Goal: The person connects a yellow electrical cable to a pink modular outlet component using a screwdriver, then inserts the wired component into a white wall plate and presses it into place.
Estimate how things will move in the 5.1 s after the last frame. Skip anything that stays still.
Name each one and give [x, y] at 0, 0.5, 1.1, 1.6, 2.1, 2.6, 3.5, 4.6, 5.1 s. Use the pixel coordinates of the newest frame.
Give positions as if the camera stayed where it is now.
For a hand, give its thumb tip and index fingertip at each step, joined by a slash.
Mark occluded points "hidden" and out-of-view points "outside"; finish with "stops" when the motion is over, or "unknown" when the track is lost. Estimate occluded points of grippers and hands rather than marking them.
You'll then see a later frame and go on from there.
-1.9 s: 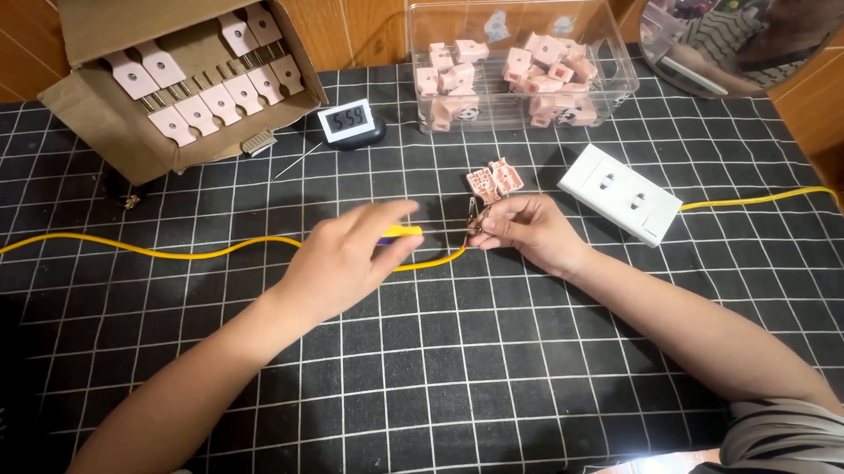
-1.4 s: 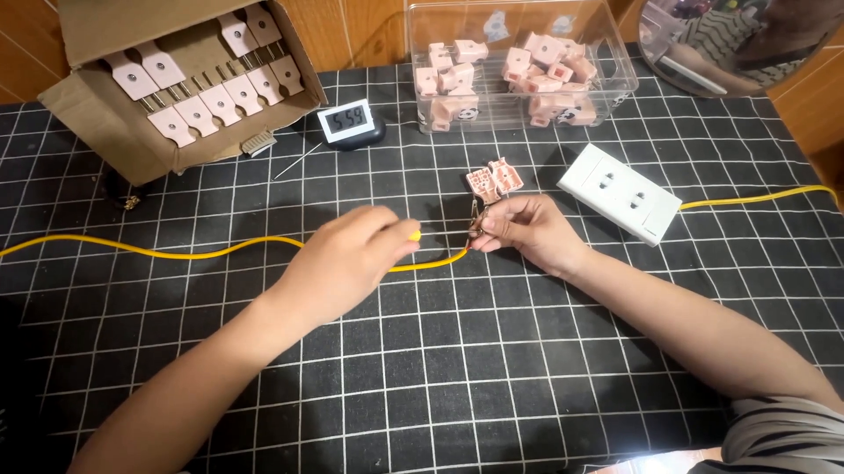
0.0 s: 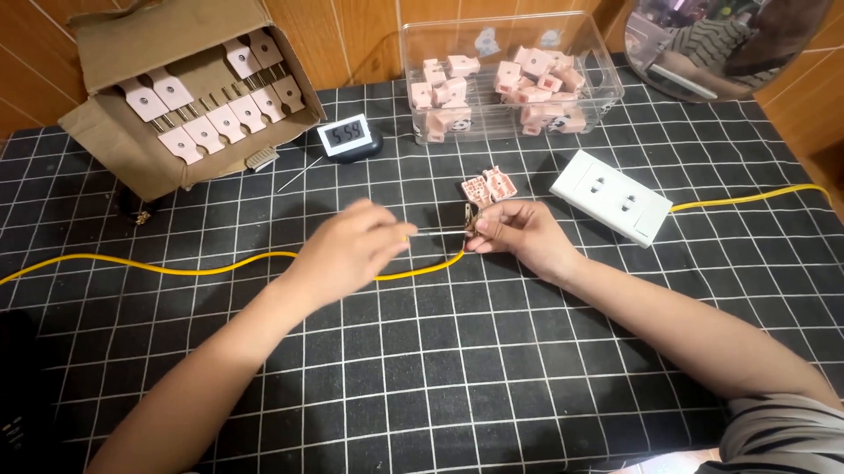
yellow and blue screwdriver: [417, 233] [368, 221] stops
yellow cable with metal prongs: [244, 262] [243, 261] [243, 267] [239, 268] [242, 265] [243, 264] [246, 278] [248, 288] [248, 299]
pink plug housing base: [477, 191] [477, 191] [477, 191] [469, 217] [485, 230] [481, 222] [472, 225] [468, 251] [463, 261]
left hand: [401, 243]/[412, 231] [427, 259]/[432, 244] [429, 265]/[438, 258] [430, 266]/[442, 260] [433, 268]/[445, 255] [434, 270]/[443, 253] [434, 274]/[454, 261] [437, 301]/[461, 282] [439, 256]/[445, 226]
right hand: [475, 224]/[472, 227] [475, 236]/[471, 229] [502, 195]/[492, 179] [470, 237]/[470, 217] [474, 243]/[477, 190] [473, 231]/[462, 224] [467, 239]/[452, 211] [462, 244]/[445, 240] [450, 251]/[439, 271]

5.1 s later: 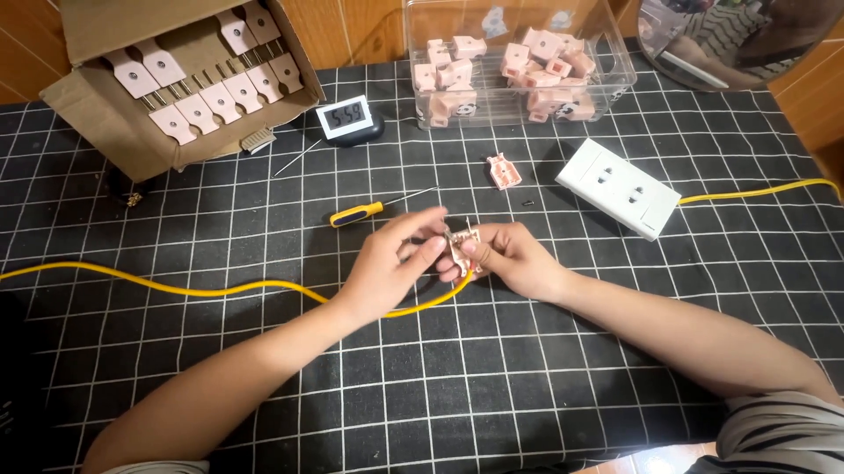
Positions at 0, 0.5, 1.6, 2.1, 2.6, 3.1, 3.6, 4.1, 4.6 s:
yellow cable with metal prongs: [244, 286] [242, 294] [245, 298] [321, 316] [246, 297] [247, 266] [250, 264] [248, 269] [251, 272]
pink plug housing base: [466, 250] [460, 263] [458, 268] [461, 269] [460, 268] [462, 237] [463, 238] [467, 250] hidden
pink plug cover: [504, 171] [504, 171] [504, 171] [511, 174] [446, 204] [421, 243] [424, 207] [460, 245] [463, 245]
left hand: [442, 245]/[448, 214] [444, 244]/[453, 240] [447, 250]/[459, 245] [499, 182]/[510, 160] [456, 216]/[456, 191] [427, 225]/[428, 208] [437, 232]/[430, 188] [465, 271]/[466, 240] [463, 268]/[470, 239]
right hand: [453, 240]/[441, 260] [449, 257]/[441, 277] [445, 273]/[441, 286] [451, 271]/[444, 283] [454, 273]/[442, 278] [453, 229]/[434, 237] [454, 232]/[438, 243] [453, 245]/[449, 256] [466, 257]/[452, 257]

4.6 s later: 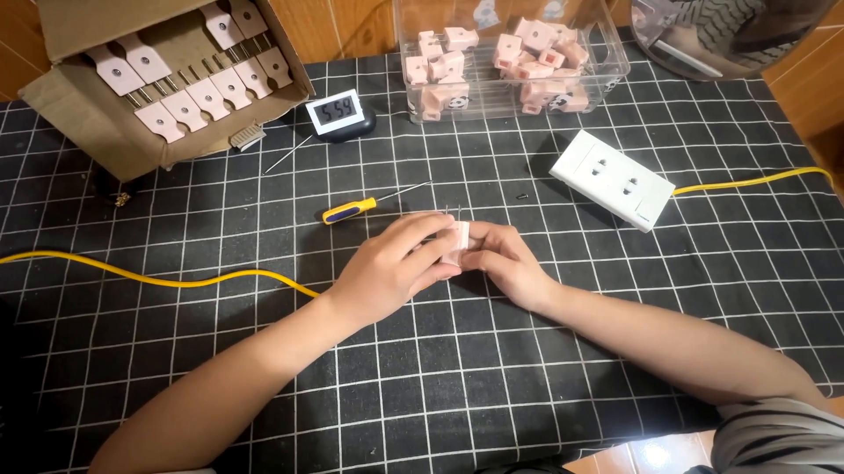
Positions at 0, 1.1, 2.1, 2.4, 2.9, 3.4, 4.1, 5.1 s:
pink plug cover: [455, 242] [433, 233] [440, 247] [442, 246] [439, 245] [442, 245] [444, 242] [454, 237]
small dark screw: [522, 196] hidden hidden hidden hidden hidden [444, 244] hidden
left hand: [456, 266]/[463, 236] [429, 217]/[436, 218] [445, 233]/[445, 230] [446, 235]/[446, 229] [443, 232]/[444, 227] [445, 231]/[446, 225] [447, 231]/[448, 218] [455, 245]/[454, 229]
right hand: [459, 254]/[445, 255] [528, 190]/[520, 190] [501, 206]/[504, 197] [481, 211]/[481, 207] [502, 208]/[497, 201] [498, 197]/[493, 192] [448, 252]/[453, 234] [453, 246]/[444, 216]

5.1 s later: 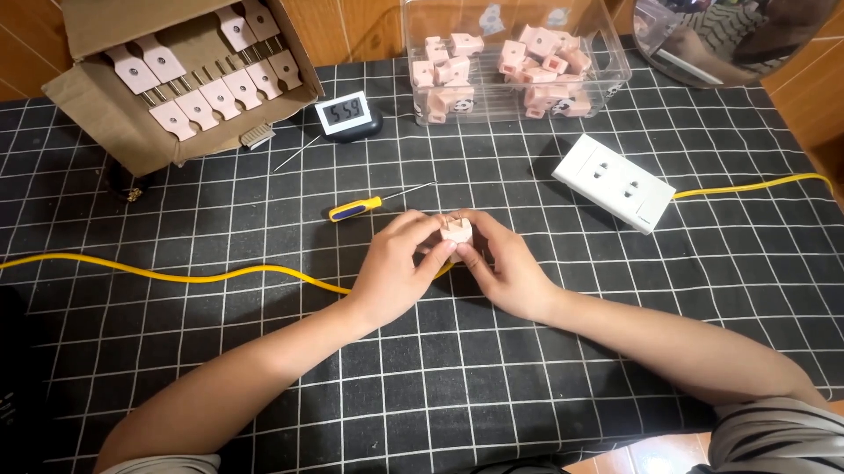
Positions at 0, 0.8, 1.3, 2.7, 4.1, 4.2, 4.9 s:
yellow and blue screwdriver: [372, 203] [372, 203] [372, 203] [417, 229] [424, 242] [430, 236] [431, 246]
yellow cable with metal prongs: [241, 270] [248, 278] [250, 281] [260, 253] [248, 262] stops
pink plug cover: [456, 232] [455, 242] [455, 240] [475, 210] [461, 220] stops
small dark screw: hidden [453, 247] hidden [474, 213] [459, 224] stops
left hand: [457, 240]/[457, 226] [457, 230]/[455, 226] [461, 249]/[457, 229] [417, 230]/[408, 232] [444, 260]/[421, 216] [431, 254]/[412, 249] [421, 256]/[423, 261]
right hand: [455, 241]/[447, 212] [438, 265]/[437, 266] [439, 261]/[440, 270] [466, 223]/[451, 227] [453, 233]/[452, 251] stops

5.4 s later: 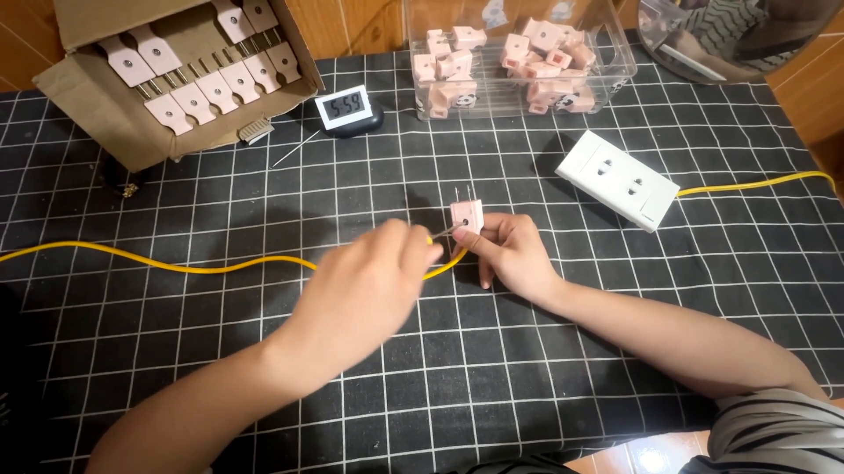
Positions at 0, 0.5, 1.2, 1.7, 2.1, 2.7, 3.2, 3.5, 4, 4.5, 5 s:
yellow and blue screwdriver: [430, 240] [439, 236] [452, 232] [420, 232] [448, 224] [429, 205] [352, 187] stops
yellow cable with metal prongs: [244, 263] [244, 265] [244, 265] [245, 264] [246, 263] [244, 266] [254, 254] [259, 256] [238, 250] [233, 242] [237, 265]
pink plug cover: [466, 219] [466, 217] [465, 220] [469, 215] [475, 210] [486, 199] [497, 195] [508, 217] [464, 243] [454, 242] [453, 238]
small dark screw: [464, 221] [464, 221] [464, 224] [467, 219] [473, 212] [482, 202] [494, 192] [505, 215] [468, 243] [456, 244] hidden
white socket block with cord: [618, 180] [618, 180] [618, 180] [618, 180] [618, 180] [618, 180] [618, 180] [618, 180] [618, 180] [548, 208] [478, 264]
left hand: [438, 252]/[411, 252] [433, 260]/[445, 229] [445, 262]/[438, 242] [430, 239]/[421, 233] [423, 250]/[437, 235] [418, 210]/[423, 201] [489, 303]/[490, 299] [473, 277]/[477, 248] [458, 255]/[459, 224] [449, 255]/[452, 226] [459, 264]/[458, 237]
right hand: [457, 230]/[459, 252] [459, 231]/[459, 251] [457, 232]/[458, 252] [463, 229]/[461, 238] [468, 225]/[466, 234] [476, 212]/[477, 226] [501, 189]/[469, 188] [528, 205]/[480, 217] [483, 237]/[502, 180] [541, 252]/[542, 181] [463, 302]/[453, 227]

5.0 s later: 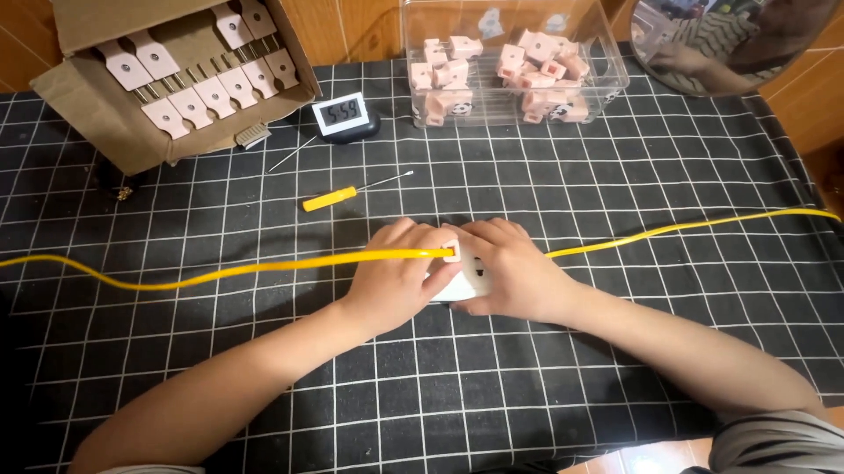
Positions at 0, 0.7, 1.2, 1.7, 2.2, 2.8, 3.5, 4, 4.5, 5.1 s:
yellow cable with metal prongs: [231, 271] [221, 252] stops
white socket block with cord: [472, 273] [467, 247] stops
left hand: [454, 272]/[453, 245] [441, 293]/[446, 224] [437, 283]/[437, 207] [437, 281]/[436, 208] [438, 280]/[438, 213] [440, 281]/[433, 192] [439, 281]/[435, 198] stops
right hand: [458, 310]/[448, 235] [477, 294]/[488, 196] [476, 285]/[470, 210] [476, 284]/[466, 214] [477, 283]/[466, 217] [480, 286]/[474, 200] [477, 287]/[484, 190] stops

